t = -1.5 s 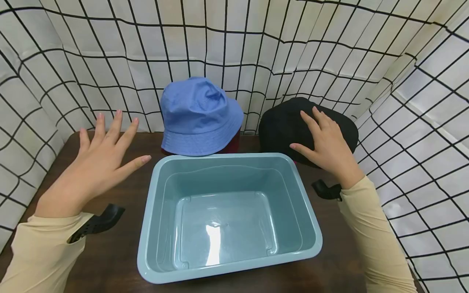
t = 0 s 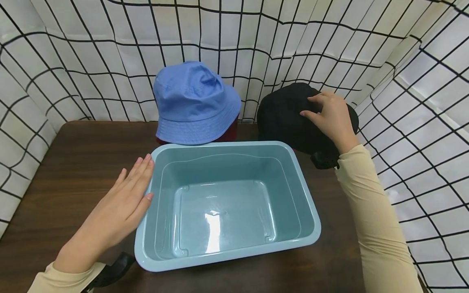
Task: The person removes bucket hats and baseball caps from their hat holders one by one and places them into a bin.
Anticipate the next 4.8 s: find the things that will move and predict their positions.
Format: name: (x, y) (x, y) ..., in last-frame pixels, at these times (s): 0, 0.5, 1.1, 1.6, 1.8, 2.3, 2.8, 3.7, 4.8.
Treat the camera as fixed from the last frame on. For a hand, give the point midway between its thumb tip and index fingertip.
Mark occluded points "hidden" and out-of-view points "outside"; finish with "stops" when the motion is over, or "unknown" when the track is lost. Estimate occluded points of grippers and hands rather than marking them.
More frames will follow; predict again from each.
black baseball cap: (297, 118) (297, 119) (296, 115) (298, 112) (297, 115) (302, 108) (307, 101) (319, 100) (250, 168)
right hand: (296, 107) (296, 112) (306, 102) (310, 99) (309, 103) (320, 92) (330, 81) (335, 76) (261, 138)

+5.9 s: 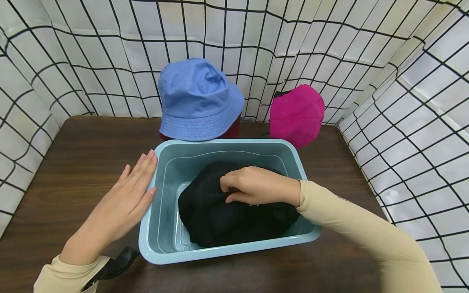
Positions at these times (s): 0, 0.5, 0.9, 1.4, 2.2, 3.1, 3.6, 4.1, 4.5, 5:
black baseball cap: (231, 208) (226, 211) stops
right hand: (220, 198) (219, 201) (220, 200) (214, 200) (211, 202) (225, 185) (242, 162) (262, 145) (274, 136) (288, 123)

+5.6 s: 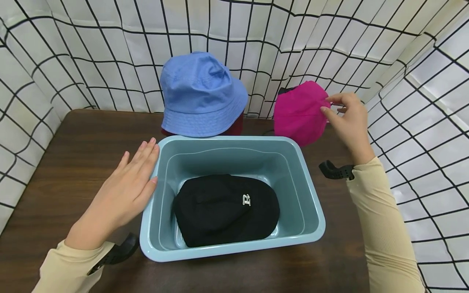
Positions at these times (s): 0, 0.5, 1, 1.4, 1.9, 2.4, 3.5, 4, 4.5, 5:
magenta baseball cap: (300, 112) (300, 112) (298, 111) (298, 111) (299, 111) (310, 109) (336, 108) (338, 107) (335, 100) (351, 99)
right hand: (315, 103) (311, 104) (302, 107) (300, 111) (302, 110) (321, 97) (348, 80) (360, 79) (350, 72) (373, 71)

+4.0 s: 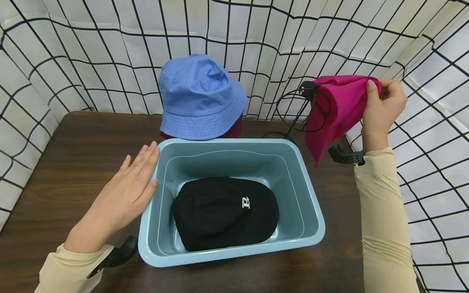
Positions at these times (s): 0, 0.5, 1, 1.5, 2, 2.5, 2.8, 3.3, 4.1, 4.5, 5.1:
magenta baseball cap: (338, 110) (334, 103) (351, 102) (357, 110) (353, 108) (313, 128) (293, 143) (272, 164) (254, 192) (252, 191) (250, 185)
right hand: (359, 81) (349, 74) (372, 73) (376, 69) (367, 62) (318, 80) (288, 98) (253, 128) (197, 182) (191, 192) (185, 202)

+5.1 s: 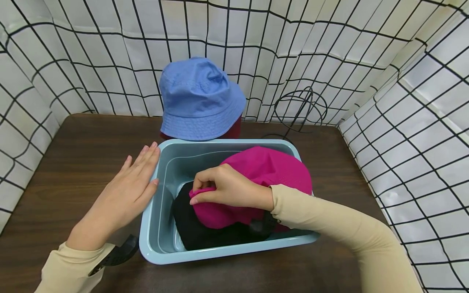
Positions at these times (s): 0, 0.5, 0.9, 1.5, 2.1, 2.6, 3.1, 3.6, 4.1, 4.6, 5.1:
magenta baseball cap: (249, 183) (246, 186) (219, 210) (219, 210) stops
right hand: (185, 200) (180, 206) (180, 203) (185, 205) (176, 202) (174, 201) (176, 189) (180, 166) (189, 132) (196, 105) (198, 85)

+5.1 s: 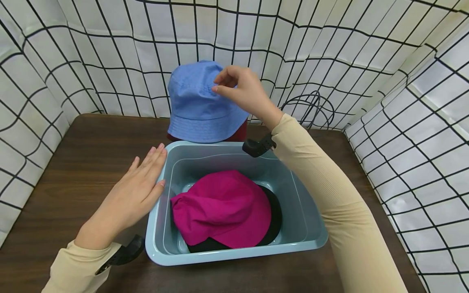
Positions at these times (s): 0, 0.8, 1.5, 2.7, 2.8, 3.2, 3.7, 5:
blue bucket hat: (206, 103) (206, 103) (205, 103) (205, 102) (206, 102) (206, 104) (207, 103) (222, 89)
right hand: (206, 88) (200, 74) (199, 81) (209, 61) (208, 62) (204, 64) (203, 70) (229, 49)

